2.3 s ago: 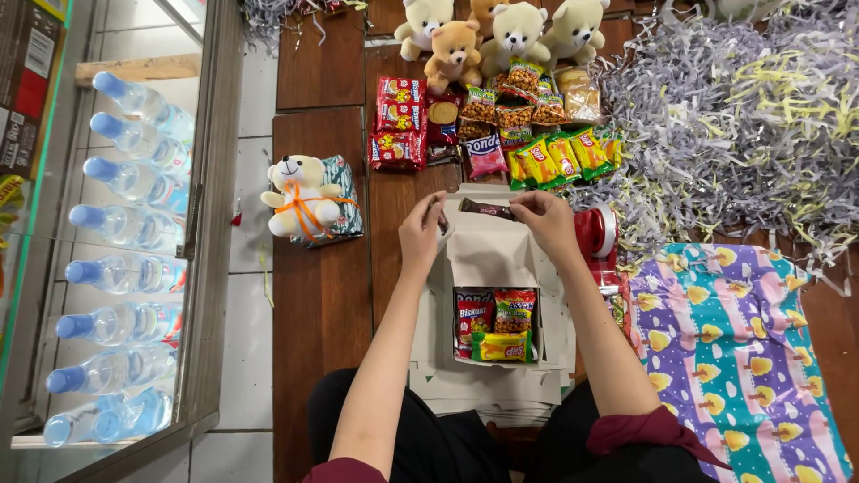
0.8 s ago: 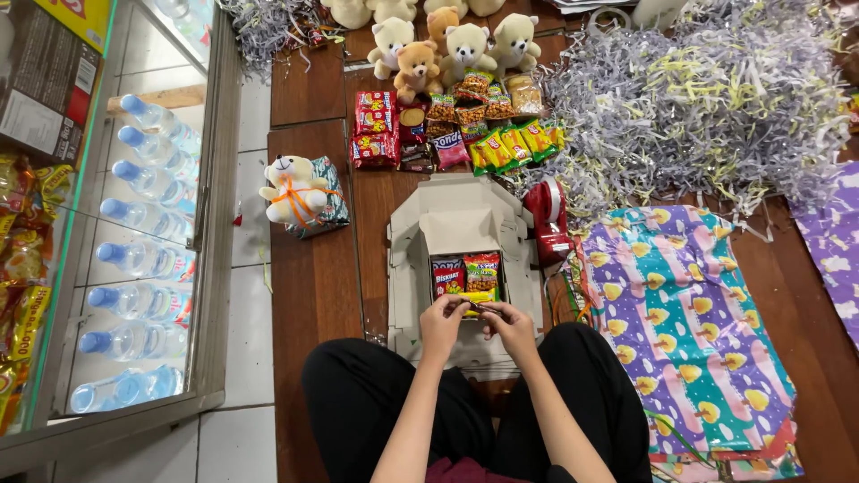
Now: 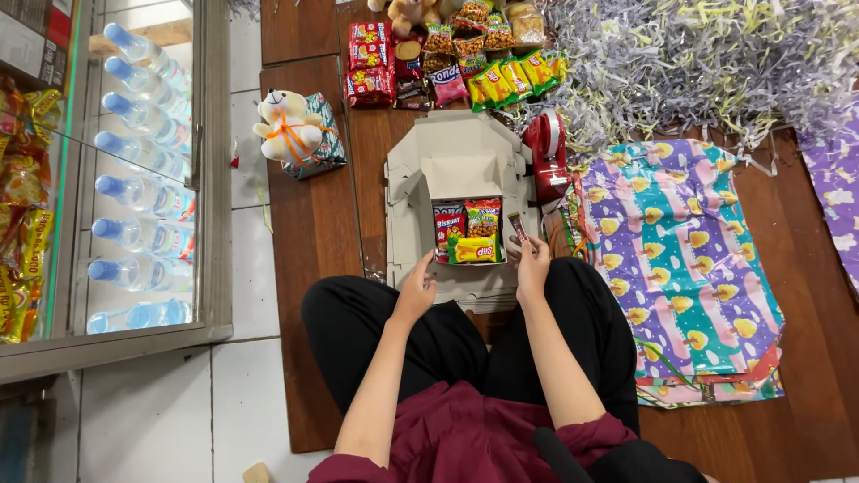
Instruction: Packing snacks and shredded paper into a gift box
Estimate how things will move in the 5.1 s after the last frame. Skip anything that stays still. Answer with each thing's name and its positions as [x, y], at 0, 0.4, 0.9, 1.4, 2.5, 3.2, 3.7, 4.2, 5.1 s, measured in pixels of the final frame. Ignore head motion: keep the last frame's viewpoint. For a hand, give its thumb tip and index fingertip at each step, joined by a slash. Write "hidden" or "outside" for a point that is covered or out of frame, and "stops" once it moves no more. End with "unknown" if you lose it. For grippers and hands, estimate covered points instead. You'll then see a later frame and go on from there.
brown wrapped chocolate bar: [518, 229] [500, 224] [454, 229] [461, 226] hidden hidden hidden hidden hidden
left hand: [432, 282]/[433, 251] [431, 269]/[431, 253] [434, 271]/[434, 255] [437, 274]/[434, 253] [456, 277]/[450, 246] [440, 262]/[434, 250] [425, 251]/[428, 243] stops
right hand: [524, 242]/[528, 237] [503, 232]/[511, 231] [457, 239]/[457, 235] [528, 244]/[528, 239] [492, 246]/[516, 234] [492, 243]/[502, 233] [503, 235]/[499, 232] stops

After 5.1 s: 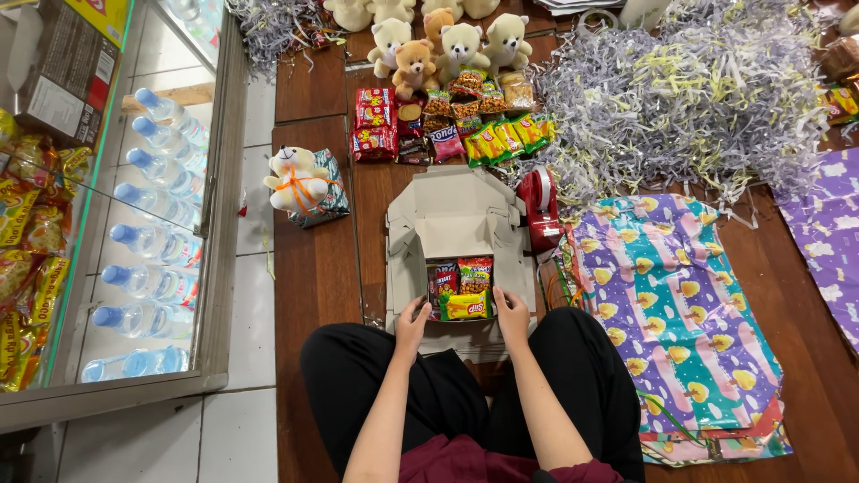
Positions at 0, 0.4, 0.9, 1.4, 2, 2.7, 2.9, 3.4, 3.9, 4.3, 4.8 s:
right hand: [496, 285]/[498, 290] [491, 287]/[496, 283] [497, 292]/[496, 291] [495, 292]/[495, 292] [499, 294]/[501, 293] [419, 250]/[427, 225] [408, 235]/[410, 198] [419, 219]/[416, 213] [431, 270]/[445, 264] [419, 278]/[432, 283] [430, 248]/[432, 244]

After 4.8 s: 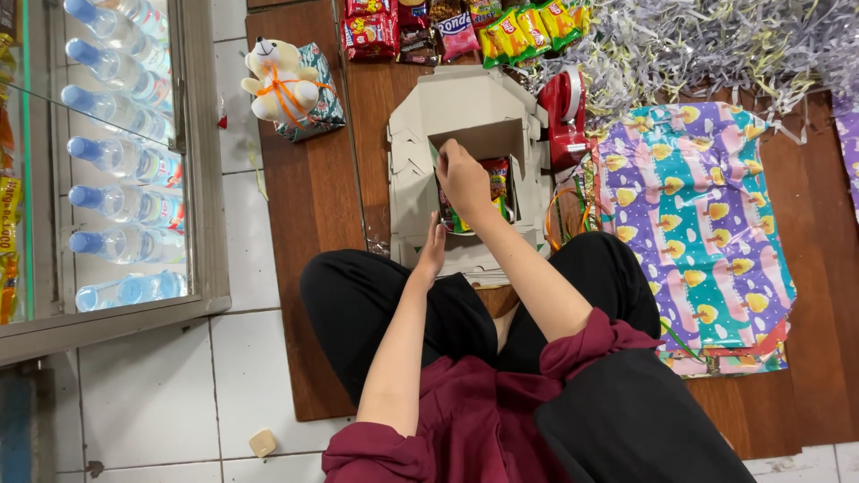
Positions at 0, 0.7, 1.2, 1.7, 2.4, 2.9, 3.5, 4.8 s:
left hand: [441, 221]/[435, 211] [435, 220]/[434, 211] [435, 222]/[434, 213] [456, 219]/[433, 196] [449, 217]/[428, 195] [450, 203]/[441, 183] [450, 203]/[441, 184] [440, 226]/[435, 216]
right hand: [443, 160]/[446, 156] [449, 203]/[455, 207] [441, 216]/[447, 233] [454, 226]/[461, 228] [526, 199]/[522, 179] [525, 183]/[523, 183] [517, 185]/[517, 185] [521, 205]/[517, 199]

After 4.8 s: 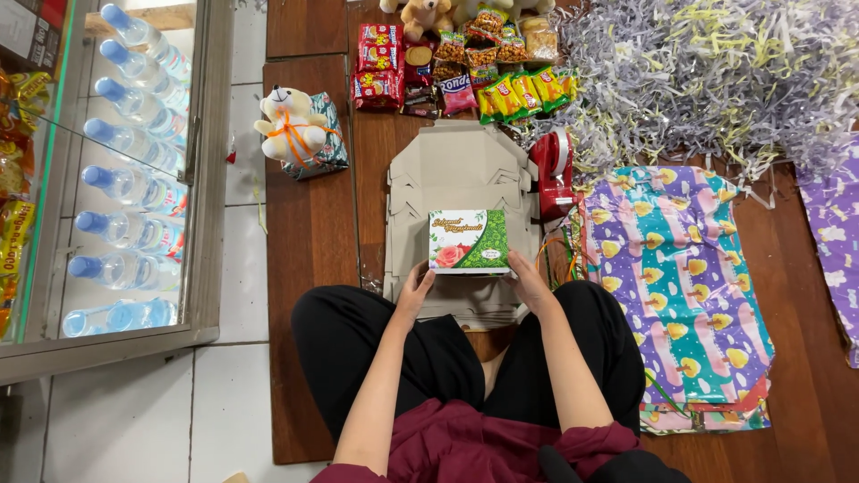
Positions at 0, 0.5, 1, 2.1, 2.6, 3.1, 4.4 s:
right hand: [511, 252]/[507, 245] [500, 258]/[507, 248] [441, 284]/[437, 255] [448, 273]/[445, 268] [509, 276]/[512, 255] [509, 268]/[515, 275] [499, 257]/[504, 251]

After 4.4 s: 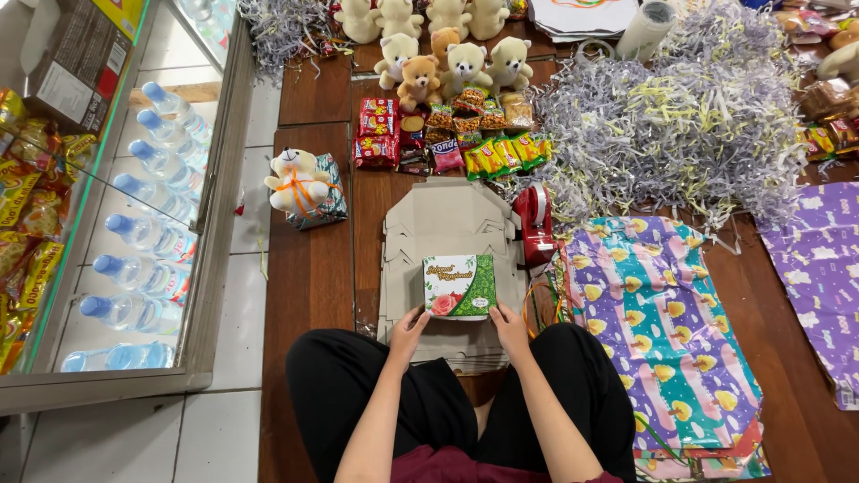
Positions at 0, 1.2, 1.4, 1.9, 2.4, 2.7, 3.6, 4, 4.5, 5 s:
left hand: [428, 313]/[423, 305] [431, 311]/[422, 304] [430, 312]/[422, 305] [430, 312]/[422, 305] [431, 313]/[420, 308] [430, 313]/[421, 307] [451, 309]/[424, 297] [452, 307]/[423, 297] [454, 298]/[424, 281] [440, 289]/[427, 283]
right hand: [487, 304]/[492, 300] [481, 313]/[485, 300] [482, 312]/[491, 307] [481, 311]/[492, 317] [493, 306]/[506, 296] [489, 303]/[493, 297] [477, 300]/[496, 293] [488, 299]/[495, 292] [477, 299]/[498, 275] [480, 300]/[498, 289]

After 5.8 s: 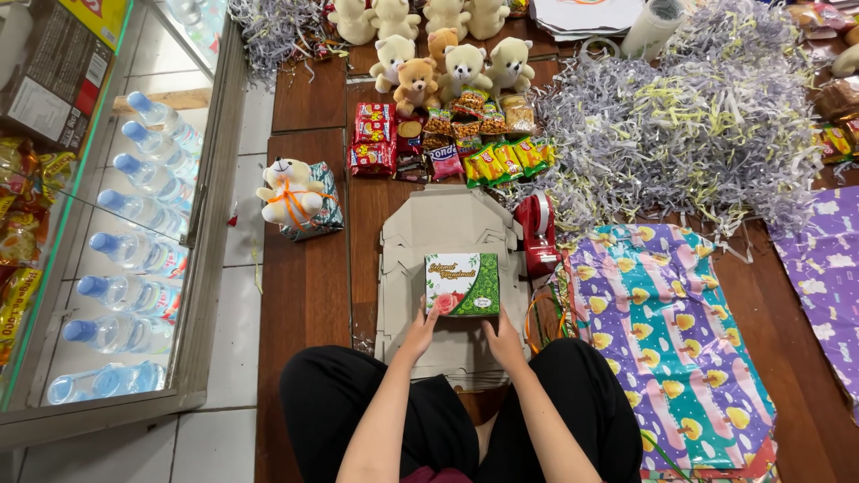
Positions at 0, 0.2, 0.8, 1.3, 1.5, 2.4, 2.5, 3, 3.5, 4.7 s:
green and white floral gift box: [462, 286] [462, 287] [462, 287] [458, 283] [458, 284] [455, 267] [454, 268] [455, 271] [456, 277] [458, 308]
left hand: [440, 303]/[426, 297] [441, 304]/[427, 297] [457, 332]/[427, 300] [422, 281]/[412, 271] [431, 263]/[417, 263] [429, 252]/[417, 245] [426, 252]/[417, 246] [427, 255]/[417, 249] [430, 258]/[421, 253] [417, 340]/[417, 326]
right hand: [485, 319]/[498, 299] [488, 323]/[500, 301] [486, 329]/[500, 293] [499, 281]/[508, 269] [486, 263]/[503, 255] [436, 270]/[431, 246] [438, 271]/[436, 247] [465, 251]/[496, 234] [479, 293]/[489, 281] [468, 334]/[503, 312]

